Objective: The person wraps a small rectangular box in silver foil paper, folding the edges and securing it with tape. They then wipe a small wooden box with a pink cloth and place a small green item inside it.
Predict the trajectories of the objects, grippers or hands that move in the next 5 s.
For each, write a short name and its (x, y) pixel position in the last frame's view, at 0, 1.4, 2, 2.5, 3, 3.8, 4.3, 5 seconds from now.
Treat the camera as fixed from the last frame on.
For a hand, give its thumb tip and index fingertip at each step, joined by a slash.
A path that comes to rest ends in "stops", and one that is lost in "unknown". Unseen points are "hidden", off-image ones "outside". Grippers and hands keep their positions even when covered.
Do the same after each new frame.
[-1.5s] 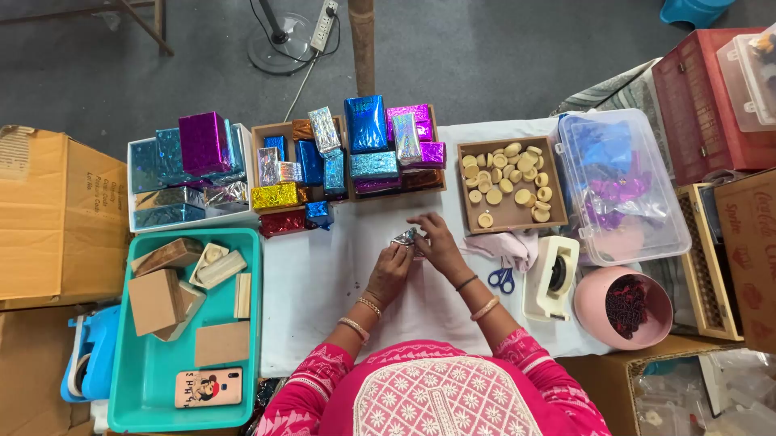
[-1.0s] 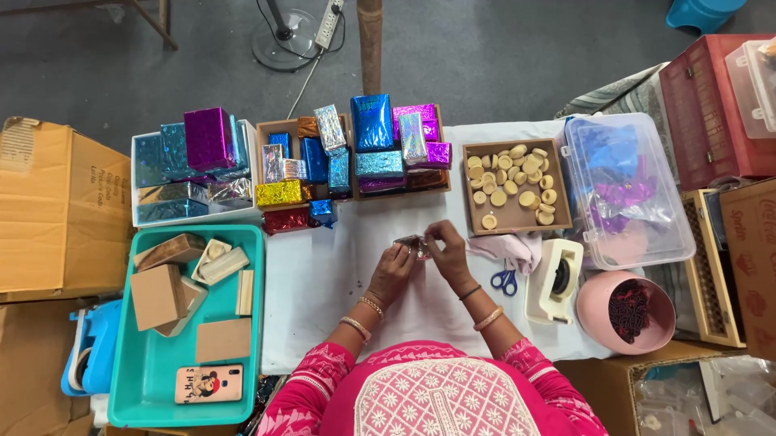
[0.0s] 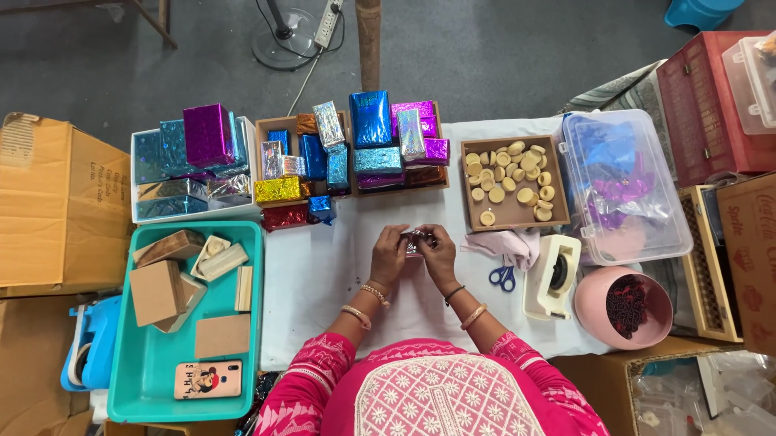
small silver foil-wrapped box: (413, 240) (412, 248) (415, 250) (415, 248) (414, 247) (413, 242) (412, 221) (409, 224)
left hand: (405, 239)/(407, 226) (406, 245)/(406, 241) (403, 263)/(409, 245) (403, 261)/(409, 241) (397, 258)/(408, 242) (401, 253)/(413, 239) (400, 235)/(411, 219) (397, 237)/(407, 223)
right hand: (417, 236)/(419, 229) (418, 245)/(417, 240) (424, 263)/(416, 247) (430, 262)/(413, 243) (424, 261)/(416, 246) (564, 314)/(571, 303) (558, 298)/(560, 303) (565, 309)/(566, 311)

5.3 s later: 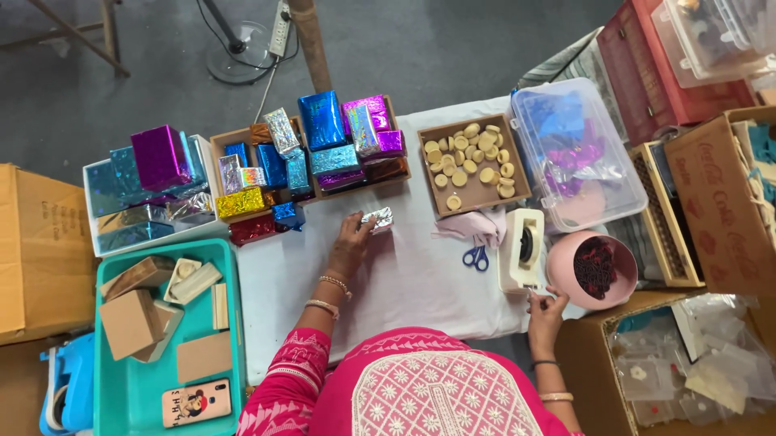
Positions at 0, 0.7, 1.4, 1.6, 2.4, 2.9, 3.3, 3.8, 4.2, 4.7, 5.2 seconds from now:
right hand: (532, 292)/(546, 289) (528, 292)/(528, 295) (407, 235)/(411, 235) (381, 219)/(388, 217) (392, 223)/(395, 212) (381, 227)/(379, 214) (380, 226)/(380, 216) (378, 230)/(382, 216) (386, 222)/(383, 215) stops

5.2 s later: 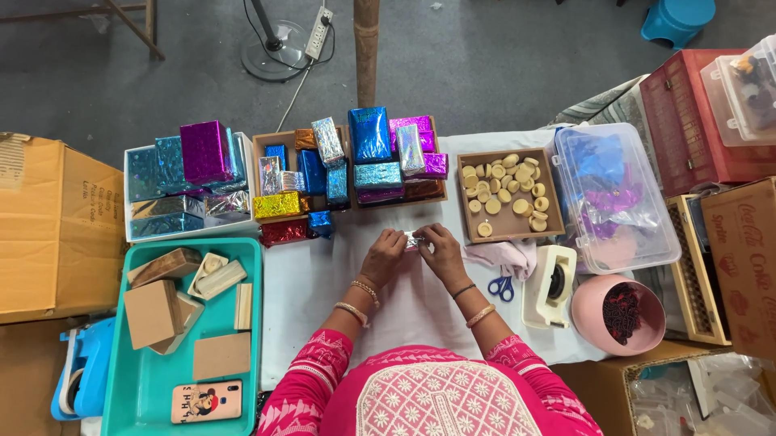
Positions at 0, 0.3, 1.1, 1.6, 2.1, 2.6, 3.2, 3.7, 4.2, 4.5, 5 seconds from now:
long silver foil-wrapped box: (327, 140) (327, 140) (327, 140) (327, 140) (327, 140) (327, 140) (330, 139) (331, 152) (323, 153) (353, 217) (394, 224)
orange foil-wrapped box: (306, 139) (306, 139) (306, 139) (306, 139) (306, 139) (306, 139) (306, 139) (323, 132) (334, 134) stops
left hand: (400, 247)/(405, 237) (400, 245)/(406, 237) (406, 244)/(406, 235) (403, 245)/(407, 235) (401, 250)/(408, 238) (400, 245)/(404, 235) (339, 167)/(350, 144) (345, 185)/(347, 169) (324, 168)/(312, 162) (338, 215)/(331, 207) (400, 233)/(393, 213)

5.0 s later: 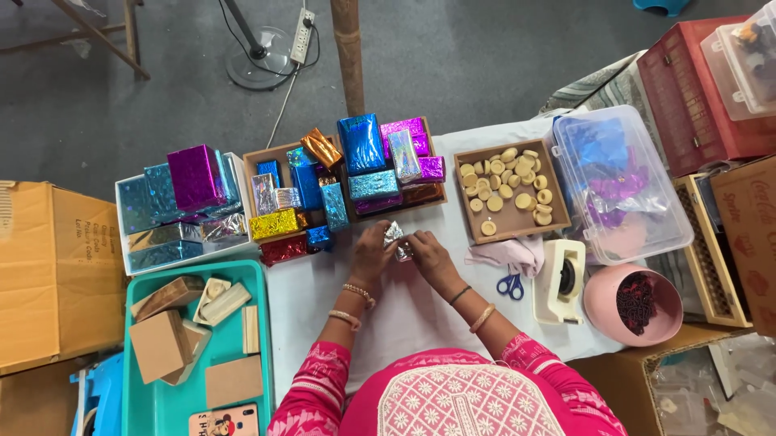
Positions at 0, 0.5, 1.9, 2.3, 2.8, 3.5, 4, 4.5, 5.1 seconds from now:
long silver foil-wrapped box: (390, 235) (398, 231) (406, 234) (405, 233) (404, 233) (406, 234) (404, 232) (399, 237) (389, 238)
left hand: (397, 243)/(388, 224) (398, 235)/(398, 223) (403, 226)/(406, 223) (399, 236)/(401, 234) (399, 228)/(402, 221) (402, 230)/(404, 218) (405, 232)/(407, 214) (403, 238)/(399, 225) (380, 249)/(376, 236)
right hand: (410, 251)/(405, 241) (405, 232)/(408, 224) (406, 230)/(410, 224) (407, 229)/(412, 222) (407, 230)/(412, 221) (409, 223)/(412, 219) (407, 224)/(413, 213) (412, 229)/(416, 213) (414, 229)/(416, 214)

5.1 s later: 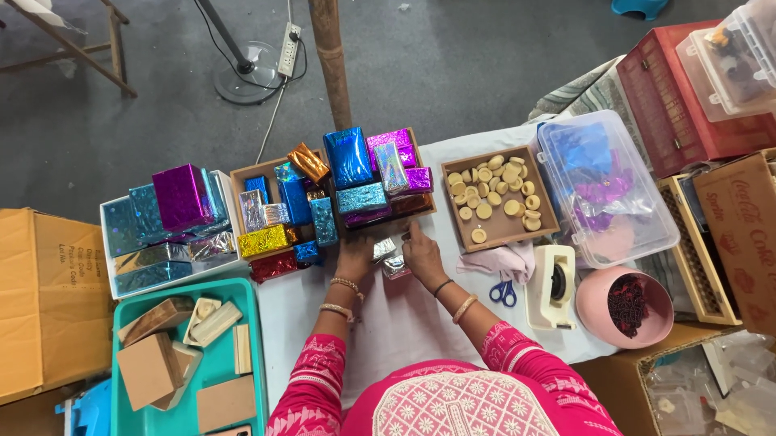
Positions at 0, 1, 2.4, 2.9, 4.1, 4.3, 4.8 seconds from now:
long silver foil-wrapped box: (383, 249) (390, 237) (388, 251) (385, 249) (365, 246) (361, 242) (352, 241)
left hand: (375, 260)/(370, 248) (391, 245)/(385, 227) (377, 266)/(377, 240) (391, 258)/(388, 236) (380, 251)/(389, 238) (385, 244)/(389, 236) (376, 248)/(382, 231)
right hand: (408, 241)/(410, 226) (400, 240)/(403, 229) (391, 244)/(394, 238) (402, 245)/(399, 236) (401, 240)/(403, 228) stops

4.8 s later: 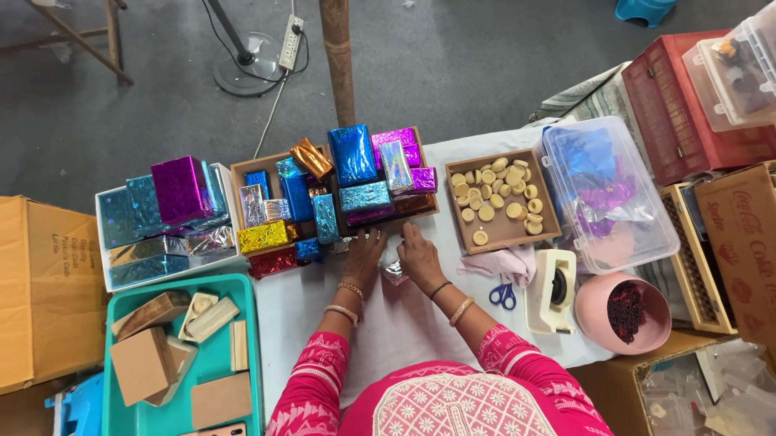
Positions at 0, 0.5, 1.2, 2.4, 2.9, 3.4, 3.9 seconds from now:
long light blue foil-wrapped box: (325, 218) (325, 213) (358, 243) (393, 243) stops
left hand: (377, 248)/(383, 232) (343, 233)/(336, 215) (365, 243)/(357, 233) (395, 239)/(392, 237) (387, 245)/(391, 238) stops

